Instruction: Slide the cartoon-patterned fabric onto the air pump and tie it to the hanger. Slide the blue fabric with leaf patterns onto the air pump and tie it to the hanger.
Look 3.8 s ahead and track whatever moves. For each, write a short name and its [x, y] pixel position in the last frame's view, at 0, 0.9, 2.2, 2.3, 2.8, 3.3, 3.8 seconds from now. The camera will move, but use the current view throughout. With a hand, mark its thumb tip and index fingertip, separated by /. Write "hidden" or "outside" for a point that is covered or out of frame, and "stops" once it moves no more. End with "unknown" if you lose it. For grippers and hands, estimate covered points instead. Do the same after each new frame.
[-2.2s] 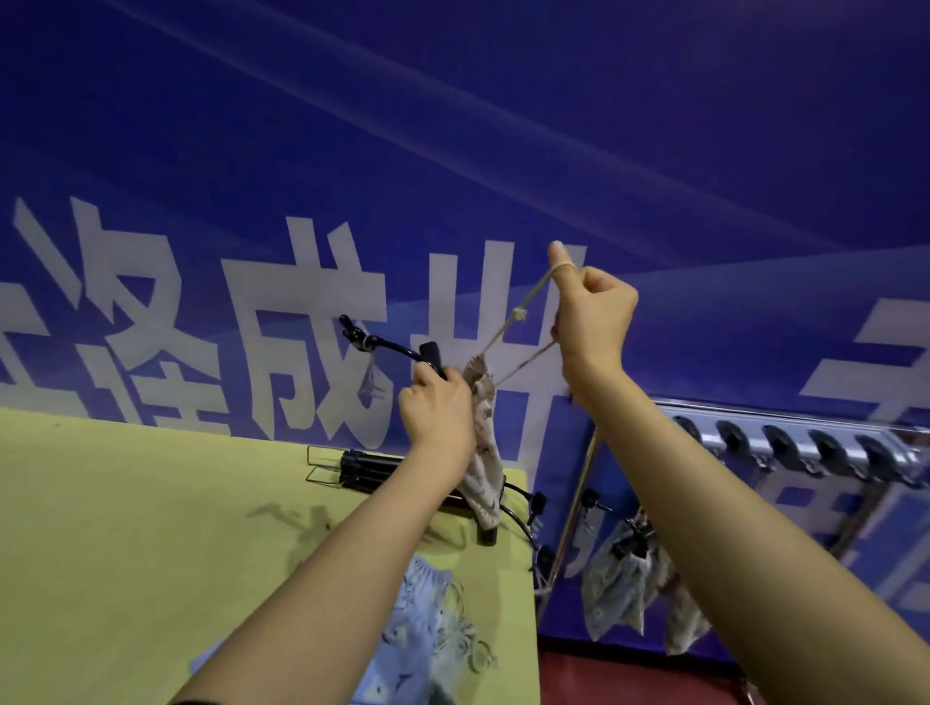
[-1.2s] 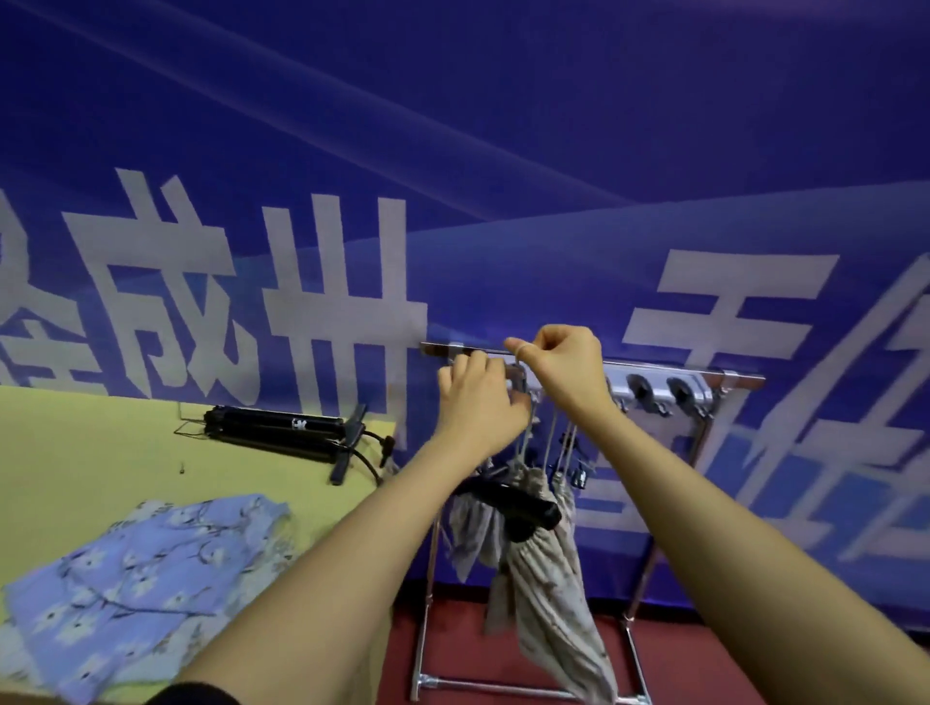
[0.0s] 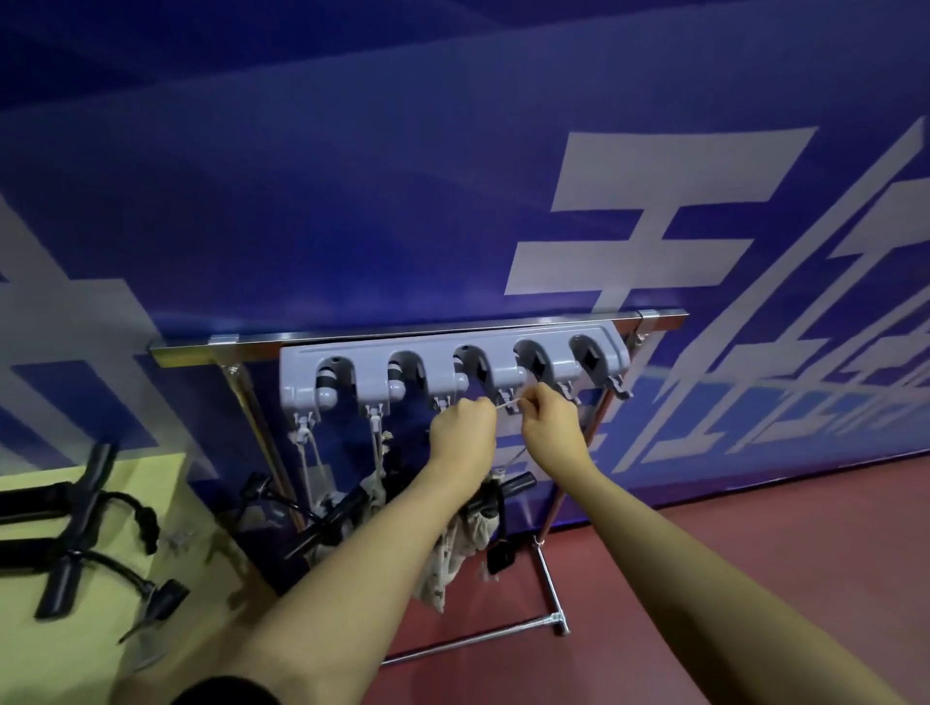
beige cartoon-patterned drawstring bag: [458, 545] [481, 548] stops
black air pump: [494, 494] [517, 575] hidden hidden hidden hidden hidden
left hand: [468, 421]/[474, 415] [391, 548]/[386, 522] outside outside outside outside outside
right hand: [525, 399]/[522, 411] [451, 522]/[445, 533] outside outside outside outside outside

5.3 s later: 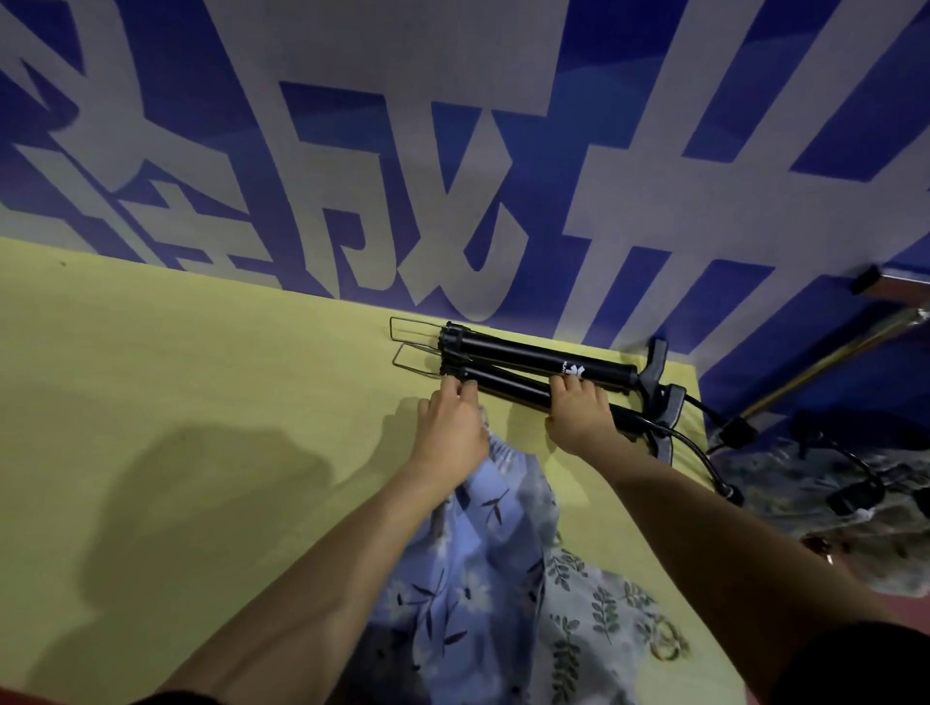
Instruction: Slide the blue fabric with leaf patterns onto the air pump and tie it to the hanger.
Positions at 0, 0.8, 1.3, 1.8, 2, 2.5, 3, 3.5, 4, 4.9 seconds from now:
blue floral drawstring bag: [465, 581] [462, 612] [464, 642] [474, 690] [472, 694] [473, 682] [451, 662] [465, 647] [480, 638] [493, 610]
black air pump: [541, 394] [559, 396] [593, 490] [618, 485] [625, 459] [567, 386] [480, 376] [491, 383] [498, 391] [448, 369]
left hand: [478, 416]/[474, 379] [462, 458]/[467, 412] [455, 478]/[443, 419] [488, 484]/[500, 437] [551, 525]/[527, 446] [529, 492]/[498, 462] [470, 485]/[439, 458] [471, 478]/[433, 449] [494, 469]/[435, 447] [473, 452]/[431, 429]
right hand: [556, 412]/[556, 381] [568, 422]/[581, 385] [613, 514]/[609, 467] [642, 486]/[616, 468] [629, 459]/[608, 446] [612, 481]/[593, 459] [530, 509]/[555, 509] [582, 490]/[577, 491] [589, 449]/[612, 482] [602, 423]/[593, 430]

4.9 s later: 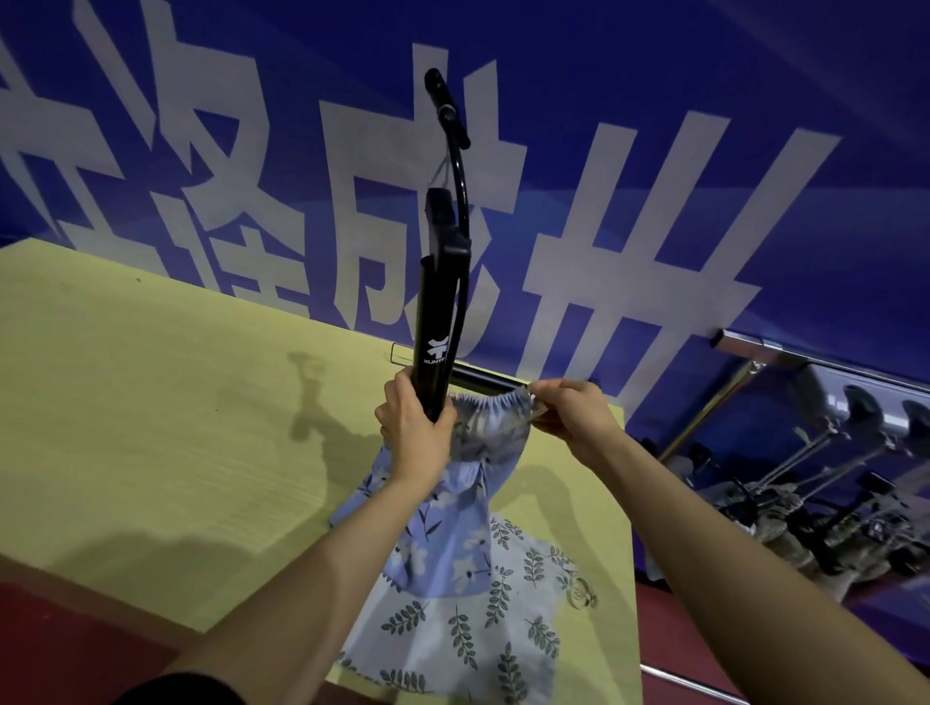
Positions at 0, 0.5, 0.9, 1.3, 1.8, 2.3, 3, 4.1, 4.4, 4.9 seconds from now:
blue floral drawstring bag: [448, 509] [437, 499] [437, 487] [447, 477] [455, 456] [455, 474] [456, 498] [452, 376] [434, 410] [436, 422]
black air pump: [437, 337] [427, 290] [414, 309] [406, 290] [429, 319] [452, 364] [468, 394] [468, 251] [461, 286] [485, 284]
left hand: [447, 395]/[421, 379] [460, 339]/[430, 319] [439, 342]/[406, 331] [450, 323]/[406, 314] [453, 345]/[416, 331] [442, 413]/[422, 379] [482, 393]/[441, 342] [454, 252]/[457, 230] [444, 299]/[442, 273] [472, 301]/[496, 276]
right hand: [530, 387]/[525, 393] [482, 436]/[474, 412] [510, 415]/[521, 442] [498, 429]/[510, 441] [526, 381]/[532, 404] [548, 248]/[515, 297] [476, 312]/[483, 339] [555, 98]/[543, 126] [490, 102]/[527, 151] [495, 123]/[528, 171]

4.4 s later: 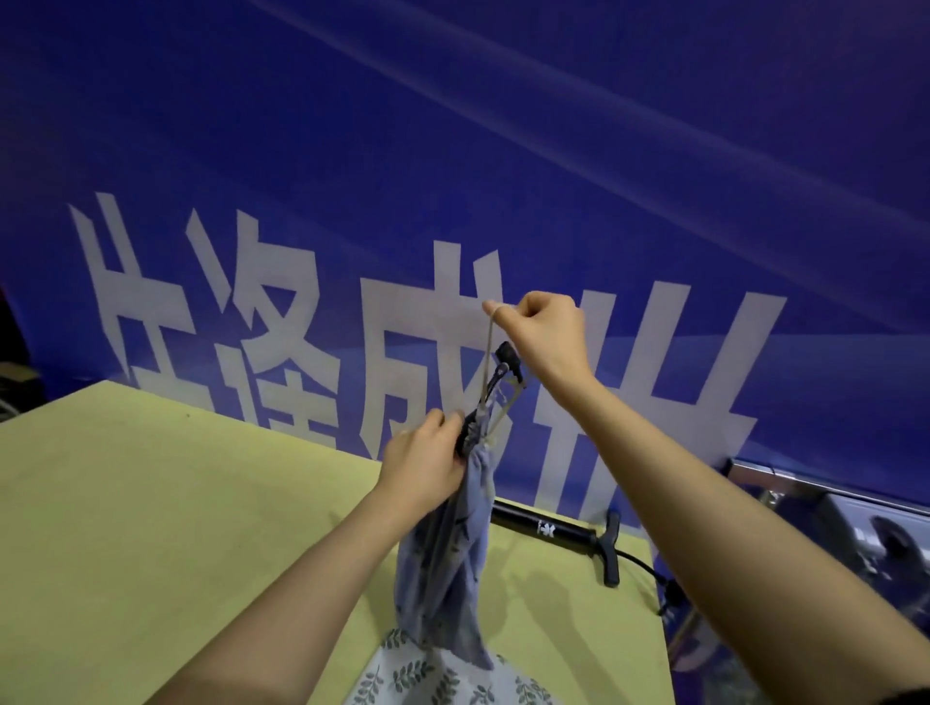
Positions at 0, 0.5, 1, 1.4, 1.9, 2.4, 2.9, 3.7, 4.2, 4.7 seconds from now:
blue floral drawstring bag: [448, 552] [450, 566] [450, 571] [454, 578] [586, 620] outside outside outside outside outside
black air pump: [471, 433] [492, 432] [478, 436] [477, 450] [561, 517] outside outside outside outside outside
left hand: [457, 443]/[456, 419] [482, 444]/[502, 421] [504, 438]/[478, 431] [508, 437]/[478, 440] [593, 394]/[559, 384] outside outside outside outside outside
right hand: [489, 297]/[518, 331] [493, 313]/[519, 347] [549, 303]/[559, 352] [569, 323]/[578, 377] [799, 279]/[845, 376] outside outside outside outside outside

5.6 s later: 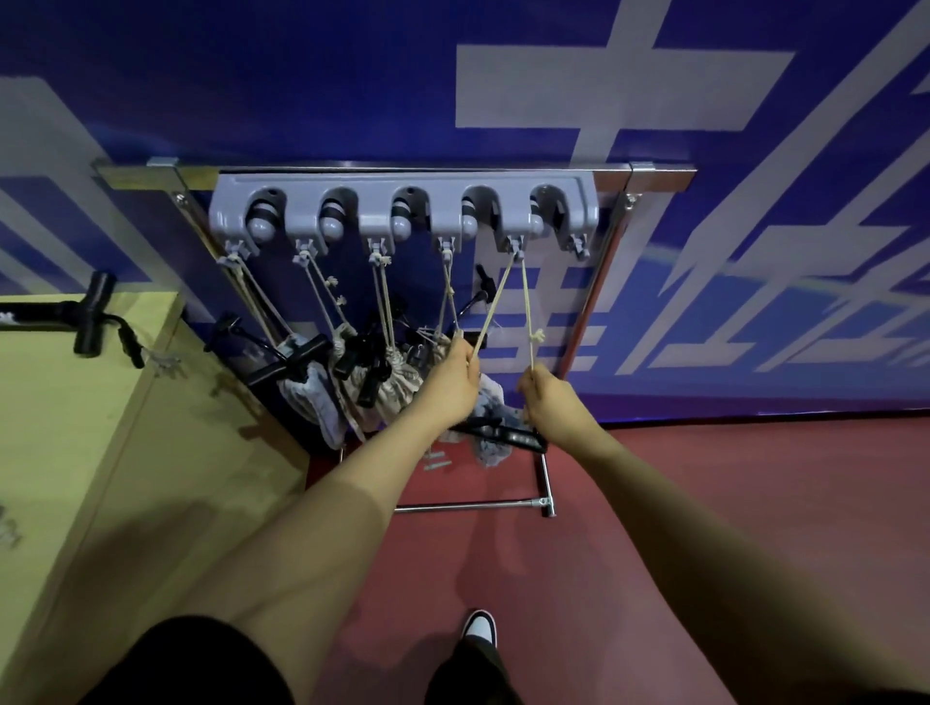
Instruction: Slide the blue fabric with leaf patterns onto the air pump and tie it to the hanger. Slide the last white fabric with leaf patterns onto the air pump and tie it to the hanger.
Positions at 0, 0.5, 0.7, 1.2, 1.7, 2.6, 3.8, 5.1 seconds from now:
blue floral drawstring bag: [491, 429] [507, 468] [496, 438] [496, 401] [496, 401] hidden hidden hidden
black air pump: [501, 433] [505, 432] [500, 423] [519, 363] [519, 363] hidden hidden hidden
left hand: [475, 358]/[473, 368] [479, 377]/[484, 370] [472, 369]/[478, 361] [432, 370]/[437, 348] [79, 465]/[104, 450] outside outside outside
right hand: [529, 385]/[525, 395] [524, 388]/[521, 399] [513, 382]/[512, 394] [489, 371]/[485, 373] [189, 443]/[173, 453] outside outside outside

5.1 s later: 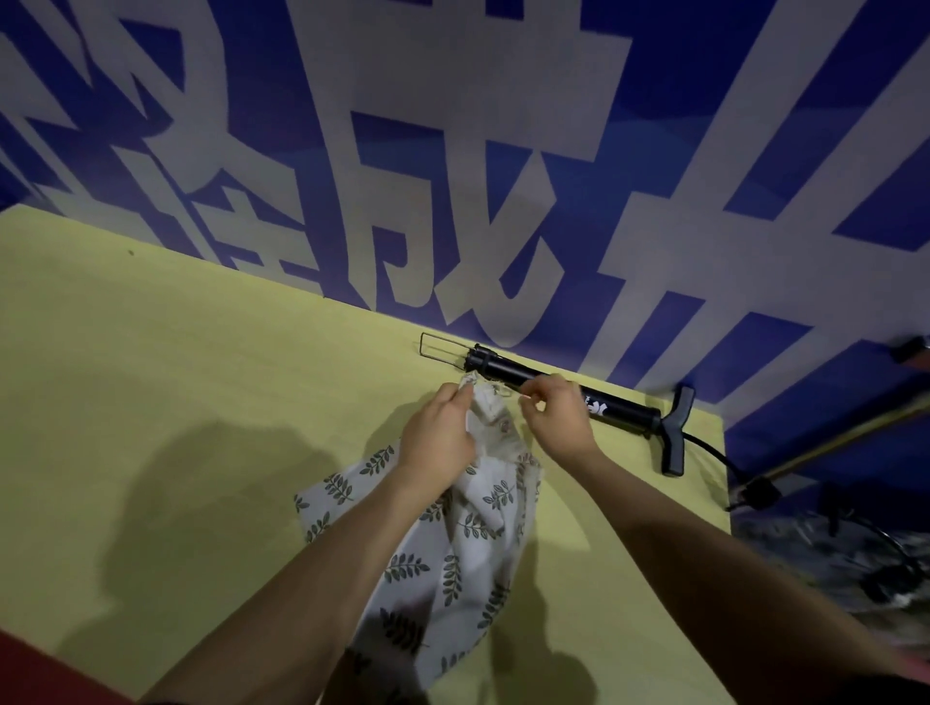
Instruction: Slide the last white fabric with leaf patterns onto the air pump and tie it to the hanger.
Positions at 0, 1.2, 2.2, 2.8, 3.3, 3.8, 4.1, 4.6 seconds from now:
white leaf-patterned drawstring bag: [443, 538] [440, 498] [440, 495] [444, 479] [442, 495] [454, 477] [472, 473] [479, 460]
black air pump: [574, 398] [597, 398] [612, 435] [573, 344] [500, 336] [510, 336] [517, 333] [516, 372]
left hand: [459, 423]/[468, 372] [454, 430]/[455, 370] [511, 482]/[524, 391] [522, 440]/[502, 405] [483, 449]/[458, 404] [522, 408]/[475, 360] [524, 407]/[491, 347] [515, 421]/[477, 336]
right hand: [525, 396]/[521, 387] [584, 419]/[604, 398] [609, 469]/[592, 436] [597, 435]/[584, 403] [477, 446]/[484, 461] [534, 406]/[517, 417] [555, 373]/[557, 408] [539, 348]/[548, 355]

